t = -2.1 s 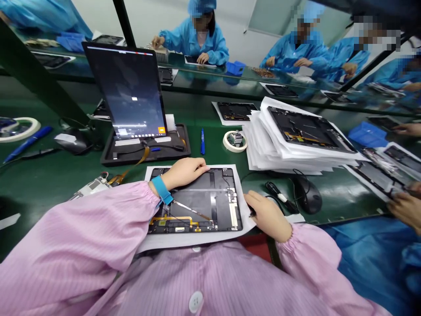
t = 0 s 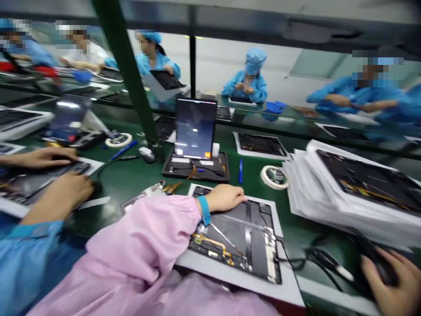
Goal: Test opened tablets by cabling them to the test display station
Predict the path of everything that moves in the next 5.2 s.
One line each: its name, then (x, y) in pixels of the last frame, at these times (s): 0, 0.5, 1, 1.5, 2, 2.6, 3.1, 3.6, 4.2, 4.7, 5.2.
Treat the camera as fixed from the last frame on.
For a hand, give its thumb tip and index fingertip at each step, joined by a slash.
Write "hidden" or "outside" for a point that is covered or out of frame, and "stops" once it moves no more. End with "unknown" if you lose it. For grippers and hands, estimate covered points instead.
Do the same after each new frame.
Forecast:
thin black cable with plug: (279, 239) (279, 239) (279, 239) (301, 235) (278, 238) stops

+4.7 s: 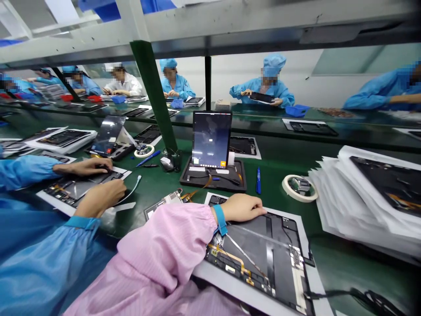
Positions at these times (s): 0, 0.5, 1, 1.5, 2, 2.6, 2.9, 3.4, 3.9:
blue pen: (259, 180) (259, 180) (259, 180) (304, 166) (346, 254) (332, 258) (333, 259) (261, 193) (261, 191)
orange flex ribbon cable: (188, 197) (188, 197) (188, 197) (188, 197) (217, 218) (217, 219) stops
left hand: (266, 212)/(259, 212) (266, 212)/(259, 212) (259, 193)/(257, 187) (194, 160)/(191, 159) (224, 216)/(217, 209) (226, 226)/(217, 223) (224, 223)/(220, 226) (219, 222)/(221, 227) (221, 220)/(221, 225)

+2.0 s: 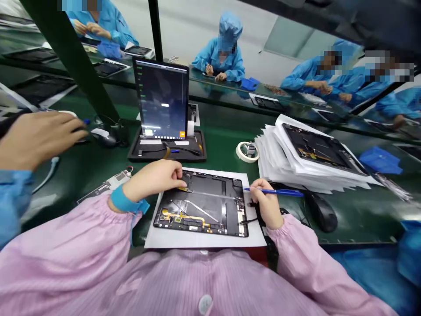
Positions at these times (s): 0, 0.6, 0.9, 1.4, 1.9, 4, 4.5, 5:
opened tablet on white foam sheet: hidden hidden hidden hidden hidden (241, 105) (237, 134) (245, 182)
blue pen: (275, 191) (267, 196) (267, 196) (221, 159) stops
orange flex ribbon cable: (181, 188) (181, 189) (183, 191) (182, 191) (182, 191) (142, 170) (151, 167) (161, 165)
left hand: (187, 184)/(179, 180) (189, 193)/(181, 192) (188, 191)/(183, 194) (183, 191)/(185, 195) (185, 188)/(184, 193) (201, 156)/(201, 148) (237, 129)/(239, 129) (186, 161)/(191, 163)
right hand: (249, 187)/(251, 188) (243, 189)/(245, 193) (244, 190)/(247, 195) (230, 153)/(226, 147) (238, 151)/(238, 149) (238, 107)/(241, 107) (225, 174)/(221, 166) unknown

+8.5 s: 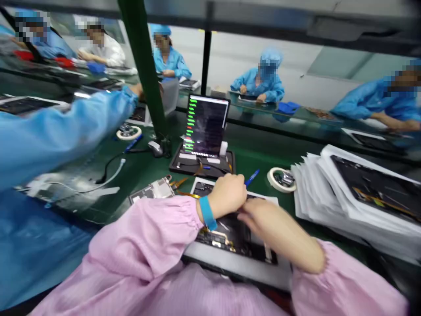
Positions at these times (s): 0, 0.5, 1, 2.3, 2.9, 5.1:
left hand: (241, 184)/(239, 183) (244, 195)/(237, 193) (245, 197)/(238, 198) (250, 198)/(242, 198) (250, 197)/(241, 197) (195, 150)/(196, 138)
right hand: (242, 211)/(239, 209) (304, 246)/(297, 238) (284, 238)/(275, 232) (282, 247)/(274, 237) (288, 245)/(288, 227) unknown

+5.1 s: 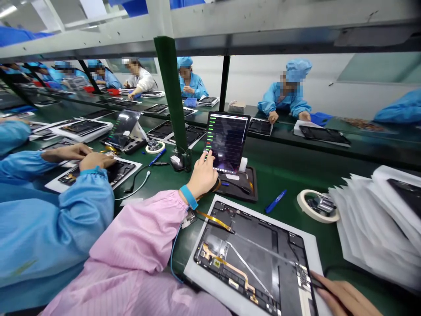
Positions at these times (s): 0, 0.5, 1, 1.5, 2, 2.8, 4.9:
thin black cable with plug: hidden hidden hidden hidden outside (321, 299) (317, 297)
left hand: (214, 169)/(216, 157) (220, 166)/(221, 151) (255, 188)/(255, 181) (278, 231)/(267, 232) stops

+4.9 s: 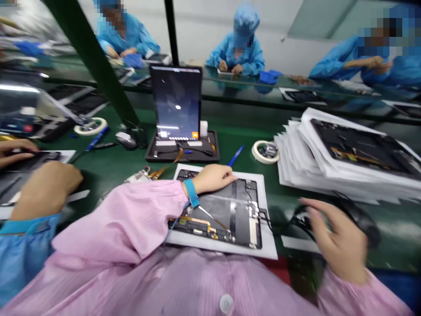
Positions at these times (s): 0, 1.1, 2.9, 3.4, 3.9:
right hand: (296, 209)/(290, 209) (265, 212)/(266, 212) unknown

